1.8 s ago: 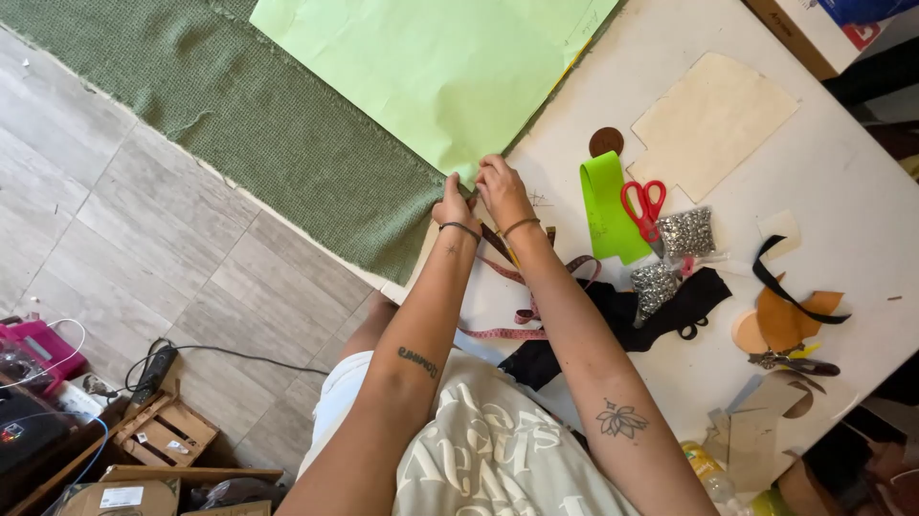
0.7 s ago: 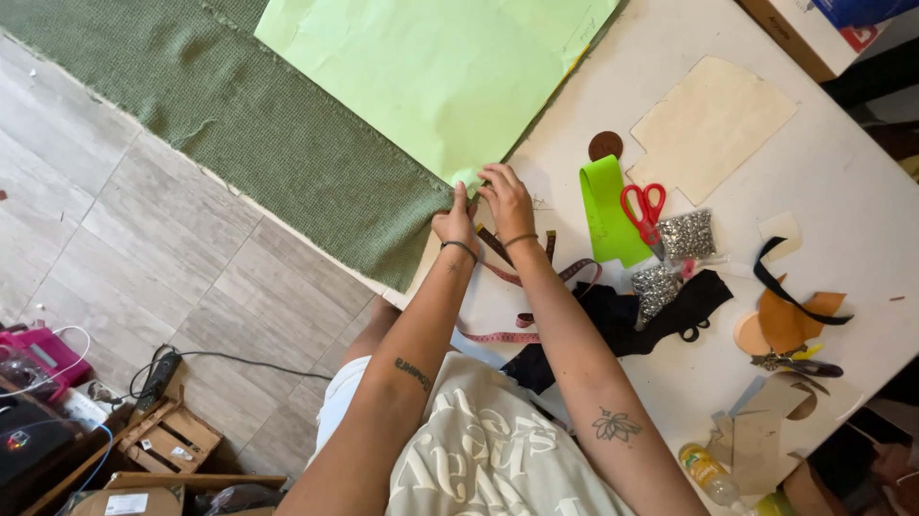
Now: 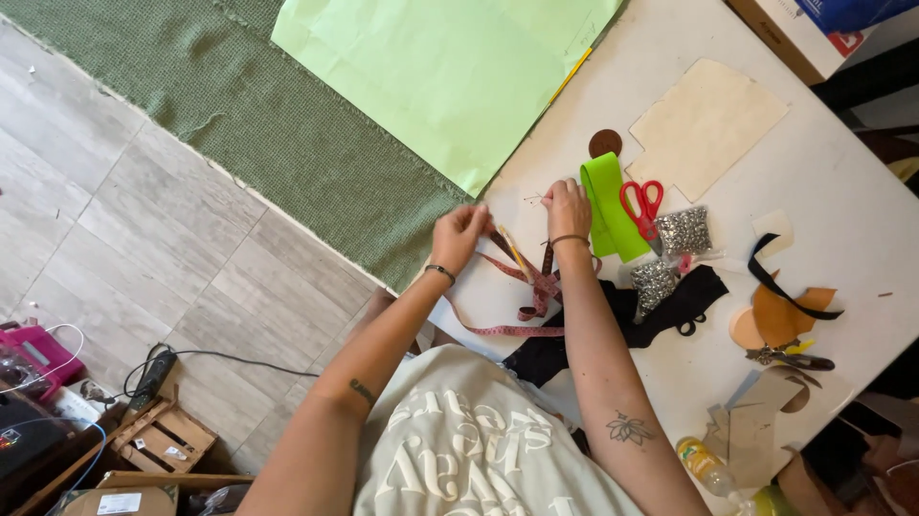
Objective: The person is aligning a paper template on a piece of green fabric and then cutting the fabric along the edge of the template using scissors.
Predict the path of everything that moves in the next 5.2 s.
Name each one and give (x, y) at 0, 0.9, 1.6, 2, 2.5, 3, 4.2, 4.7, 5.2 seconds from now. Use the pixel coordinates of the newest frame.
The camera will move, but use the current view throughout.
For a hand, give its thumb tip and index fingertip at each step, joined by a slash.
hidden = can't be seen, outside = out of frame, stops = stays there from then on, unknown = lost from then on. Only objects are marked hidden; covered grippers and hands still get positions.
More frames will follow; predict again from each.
dark green woven fabric: (261, 126) outside outside outside outside outside outside stops
light green paper template: (452, 60) (452, 60) (452, 60) (452, 60) (452, 60) (452, 60) (463, 15) (459, 12) (454, 6)
small metal sewing pin: (543, 198) hidden (358, 74) (318, 27) (293, 32) (302, 34) (301, 36) (293, 37) (289, 26)
left hand: (485, 206)/(492, 216) (210, 138)/(175, 125) (286, 47)/(281, 13) (198, 53)/(148, 36) (187, 78)/(163, 105) (239, 21)/(252, 56) (290, 39)/(278, 49) stops
right hand: (540, 199)/(551, 199) (486, 160)/(487, 164) (361, 72)/(364, 70) (315, 27)/(321, 25) (286, 30)/(295, 29) (299, 29)/(307, 29) (297, 29)/(308, 32) (288, 35)/(295, 37) (286, 17)/(295, 21)

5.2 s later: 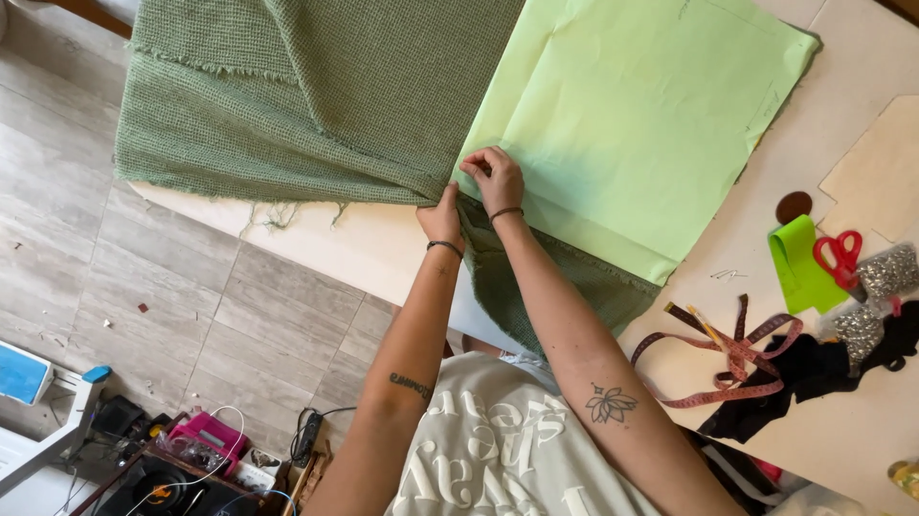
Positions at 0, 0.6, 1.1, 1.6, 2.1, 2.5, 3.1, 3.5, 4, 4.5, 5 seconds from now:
dark green woven fabric: (349, 112) (348, 112) (351, 113) (347, 114) (344, 116) (343, 116) (351, 144) (349, 142) (395, 165) stops
light green paper template: (636, 119) (634, 118) (634, 118) (629, 116) (627, 119) (628, 119) (619, 140) stops
left hand: (457, 178)/(443, 180) (457, 178)/(443, 178) (456, 181)/(440, 178) (456, 180)/(438, 178) (455, 181)/(438, 179) (454, 181)/(437, 180) (410, 262)/(396, 264) (399, 286)/(399, 304) (449, 306)/(449, 277) (681, 247)/(690, 209) (703, 229)/(701, 186)
right hand: (458, 162)/(465, 161) (458, 157)/(464, 161) (457, 164)/(465, 165) (456, 163)/(465, 165) (455, 166)/(463, 167) (455, 169)/(460, 167) (490, 258)/(494, 226) (564, 330)/(588, 302) (581, 358)/(619, 342) (632, 365)/(636, 351) (792, 263)/(849, 236)

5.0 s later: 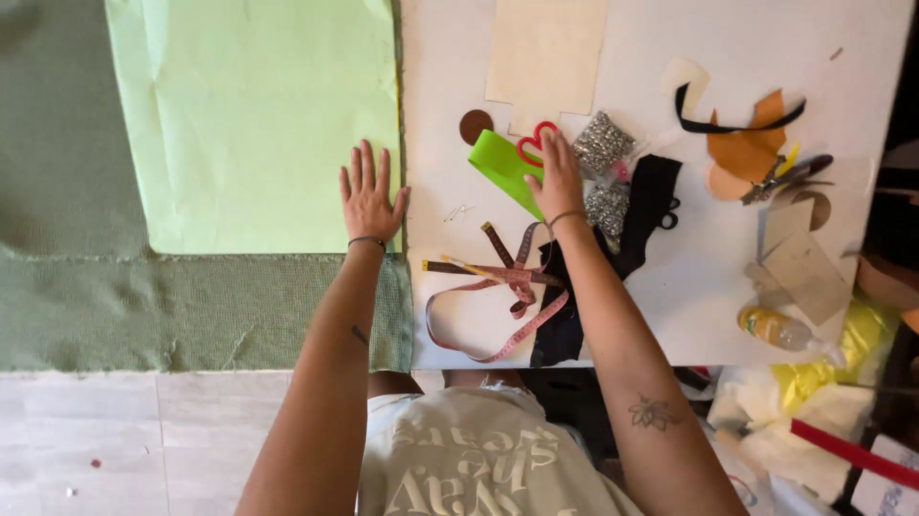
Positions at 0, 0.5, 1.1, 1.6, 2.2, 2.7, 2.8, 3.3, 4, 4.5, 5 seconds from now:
red-handled scissors: (541, 143) (562, 149) (416, 343) (458, 303) (456, 259) (451, 250) (448, 249) (439, 249) (434, 251) (426, 249) (416, 249)
dark green woven fabric: (108, 258) (108, 258) (108, 258) (108, 258) (108, 258) (289, 310) (293, 306) (305, 296) (303, 293) (308, 290) (314, 288)
left hand: (409, 185)/(386, 148) (419, 215)/(408, 192) (418, 298)/(423, 300) (410, 307)/(411, 291) (403, 272)/(398, 274) (402, 262)/(427, 254) (397, 256)/(417, 255) (412, 247)/(423, 250) (416, 248)/(426, 251) stops
right hand: (526, 176)/(543, 131) (549, 167)/(567, 114) (431, 417)/(411, 390) (454, 331)/(468, 329) (458, 277)/(486, 270) (451, 265)/(477, 260) (447, 266)/(474, 259) (440, 266)/(468, 260) (443, 272)/(470, 259) (427, 269)/(454, 260) (416, 266)/(444, 258)

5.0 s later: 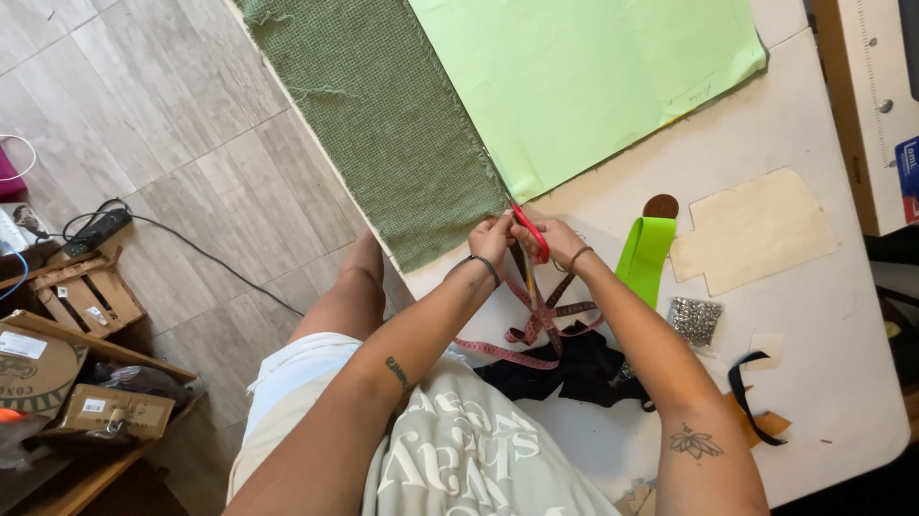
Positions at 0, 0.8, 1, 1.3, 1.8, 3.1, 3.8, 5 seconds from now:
red-handled scissors: (521, 216) (517, 211) (515, 208) (513, 208) (506, 198) (500, 185) (497, 176) (484, 152)
dark green woven fabric: (385, 122) (384, 125) (381, 124) (365, 88) stops
left hand: (511, 212)/(510, 225) (514, 215)/(509, 228) (515, 232)/(505, 255) (493, 209)/(462, 157) (495, 212)/(466, 154) (495, 212)/(477, 163) stops
right hand: (508, 226)/(526, 247) (505, 219)/(523, 240) (506, 212)/(520, 236) (501, 217)/(519, 239) (498, 210)/(510, 235) (497, 204)/(518, 225) (495, 188)/(510, 212) (478, 154)/(494, 189)

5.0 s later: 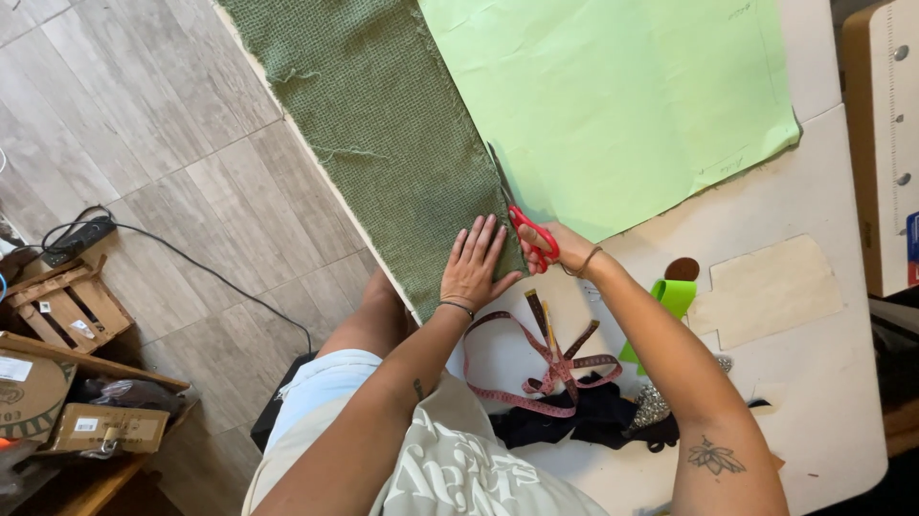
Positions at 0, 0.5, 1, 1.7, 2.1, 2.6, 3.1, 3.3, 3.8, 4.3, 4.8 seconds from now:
red-handled scissors: (517, 216) (514, 211) (509, 201) (503, 181) (497, 172) (490, 157) (482, 141) (483, 143) (474, 126) (465, 112) (455, 91)
right hand: (513, 222)/(524, 251) (505, 221)/(519, 247) (499, 215)/(517, 237) (491, 189)/(509, 219) (486, 183)/(507, 210) (481, 161)/(500, 193) (474, 138)/(489, 176) (474, 147)/(495, 180) (463, 130)/(487, 164) (452, 113)/(473, 150) (442, 89)/(462, 130)

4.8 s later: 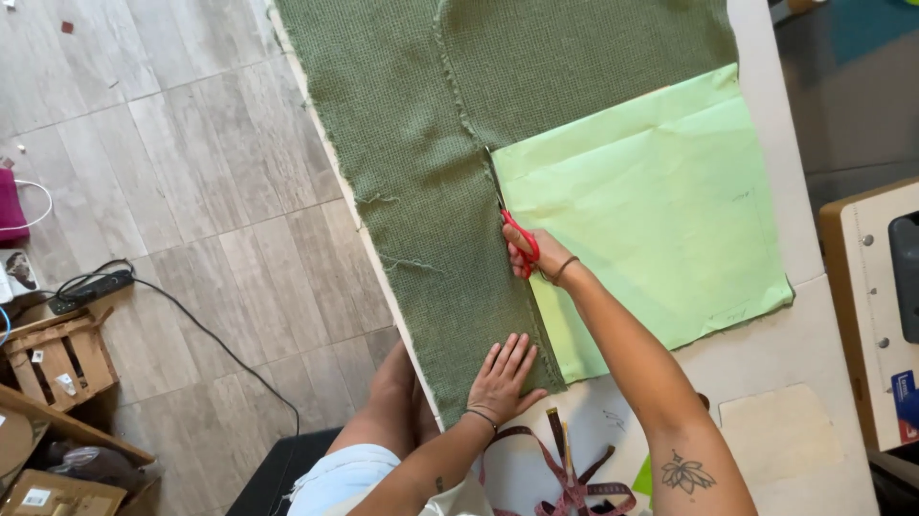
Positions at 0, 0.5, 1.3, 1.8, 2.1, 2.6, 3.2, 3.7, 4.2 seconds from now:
red-handled scissors: (511, 224) (514, 231) (507, 207) (507, 196) (510, 204) (486, 340) (431, 214) (430, 132) (407, 104)
dark green woven fabric: (445, 122) (445, 122) (445, 122) (445, 122) (445, 122) (445, 122) outside outside outside
left hand: (550, 390)/(539, 347) (491, 273)/(488, 251) (501, 234)/(465, 161) (500, 232)/(467, 156) (497, 230)/(468, 153) (457, 249)/(485, 212) (440, 191)/(446, 186) (289, 21)/(305, 12) outside
right hand: (502, 221)/(512, 254) (506, 234)/(517, 261) (501, 227)/(514, 255) (494, 213)/(507, 237) (494, 213)/(504, 245) (466, 350)/(491, 356) (402, 195)/(421, 211) (407, 175)/(434, 175) outside

